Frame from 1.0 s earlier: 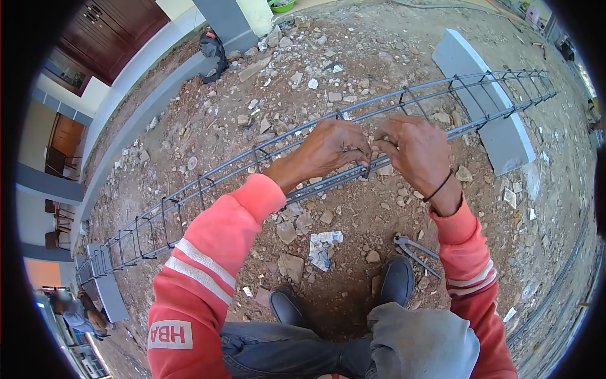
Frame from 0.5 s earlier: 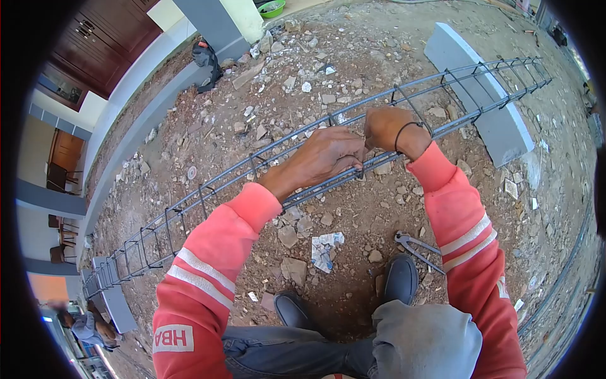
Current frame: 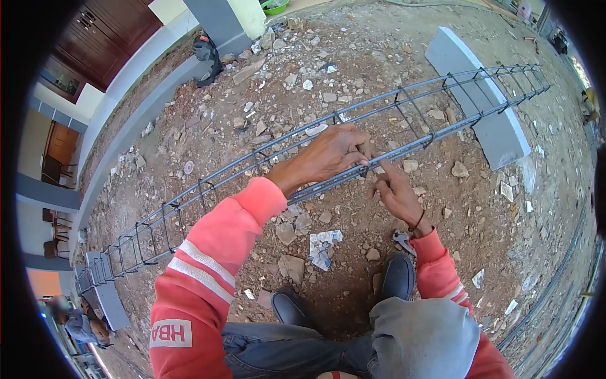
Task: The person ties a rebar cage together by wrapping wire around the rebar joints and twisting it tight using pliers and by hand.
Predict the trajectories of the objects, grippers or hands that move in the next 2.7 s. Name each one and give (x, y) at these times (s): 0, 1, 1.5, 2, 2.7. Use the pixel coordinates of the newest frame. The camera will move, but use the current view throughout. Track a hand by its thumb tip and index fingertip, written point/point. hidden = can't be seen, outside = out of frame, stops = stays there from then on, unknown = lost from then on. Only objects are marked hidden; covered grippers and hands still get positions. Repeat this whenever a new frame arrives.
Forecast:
thin metal tie wire: (367, 161) (370, 166) (372, 170) (378, 155) (363, 161)
left hand: (366, 161)/(364, 155) (368, 162)/(368, 155) (367, 164)/(370, 160) (377, 174)/(375, 141) (364, 126)/(346, 145)
right hand: (381, 180)/(375, 154) (385, 177)/(378, 162) (385, 183)/(383, 176) (386, 157)/(386, 151) (369, 165)/(381, 163)

